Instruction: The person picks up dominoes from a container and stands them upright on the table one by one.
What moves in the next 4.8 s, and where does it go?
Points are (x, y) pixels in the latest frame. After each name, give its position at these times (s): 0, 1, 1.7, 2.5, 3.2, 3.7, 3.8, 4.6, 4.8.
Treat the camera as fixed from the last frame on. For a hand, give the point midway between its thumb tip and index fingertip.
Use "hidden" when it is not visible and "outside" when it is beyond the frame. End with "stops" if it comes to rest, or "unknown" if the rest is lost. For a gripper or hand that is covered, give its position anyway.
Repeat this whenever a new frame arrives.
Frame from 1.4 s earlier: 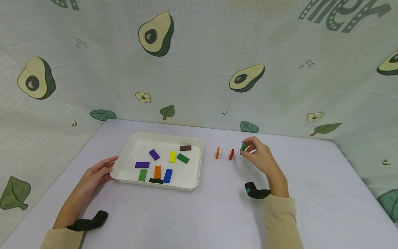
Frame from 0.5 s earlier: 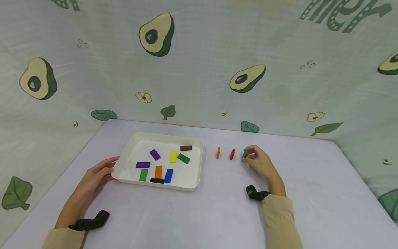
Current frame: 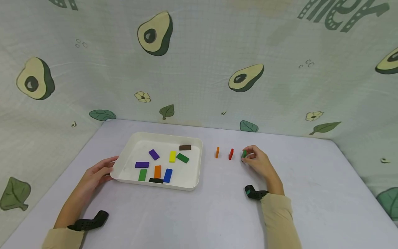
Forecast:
right hand: (246, 156) (245, 156) (245, 156) (245, 157) (245, 157) (245, 153) (245, 152) (227, 144) (214, 149)

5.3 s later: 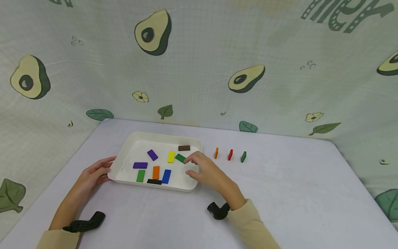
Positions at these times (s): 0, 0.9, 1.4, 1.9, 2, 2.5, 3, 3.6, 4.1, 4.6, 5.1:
blue domino: (167, 176) (167, 176) (166, 178) (166, 178) (166, 179) (166, 178) (165, 178) (166, 175) (172, 169) (182, 162) (195, 154)
right hand: (186, 170) (168, 179) (165, 180) (167, 179) (167, 179) (170, 179) (170, 179) (169, 176) (174, 170) (185, 162) (199, 155)

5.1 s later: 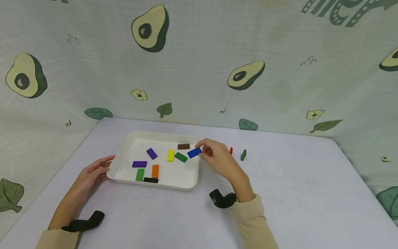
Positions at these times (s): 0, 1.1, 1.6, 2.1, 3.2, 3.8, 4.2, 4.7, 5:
blue domino: (194, 153) (234, 142) (246, 143) (254, 145) (258, 155) (259, 158) stops
right hand: (198, 153) (240, 142) (254, 142) (261, 144) (263, 153) stops

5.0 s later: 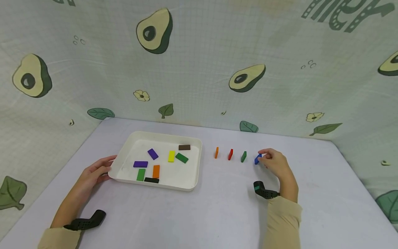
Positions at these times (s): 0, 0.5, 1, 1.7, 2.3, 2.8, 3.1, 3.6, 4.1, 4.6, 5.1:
right hand: (262, 158) (262, 157) (257, 150) (236, 147) (203, 152) (179, 160) (162, 165) (143, 166) stops

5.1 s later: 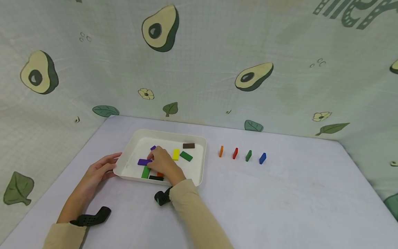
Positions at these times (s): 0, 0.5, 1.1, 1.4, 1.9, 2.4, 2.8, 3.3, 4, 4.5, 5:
purple domino: (145, 162) (145, 164) (145, 164) (145, 165) (144, 165) (146, 165) (150, 164) (166, 166) (174, 175) (173, 174) (172, 171)
right hand: (146, 165) (145, 166) (146, 166) (146, 166) (146, 166) (149, 165) (154, 163) (166, 162) (172, 174) (175, 178) (175, 176)

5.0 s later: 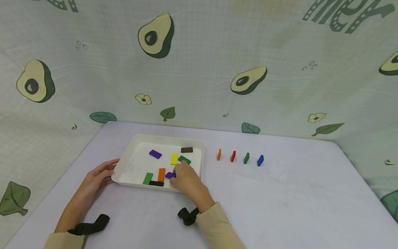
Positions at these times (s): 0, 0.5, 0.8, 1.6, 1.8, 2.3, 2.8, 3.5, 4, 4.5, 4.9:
purple domino: (170, 176) (173, 172) (176, 169) (196, 162) (202, 158) (228, 149) (252, 146) (273, 150) (279, 157) (276, 161) (276, 163)
right hand: (173, 180) (172, 173) (175, 169) (196, 163) (203, 159) (233, 149) (258, 144) (280, 148) (285, 155) (282, 158) (282, 161)

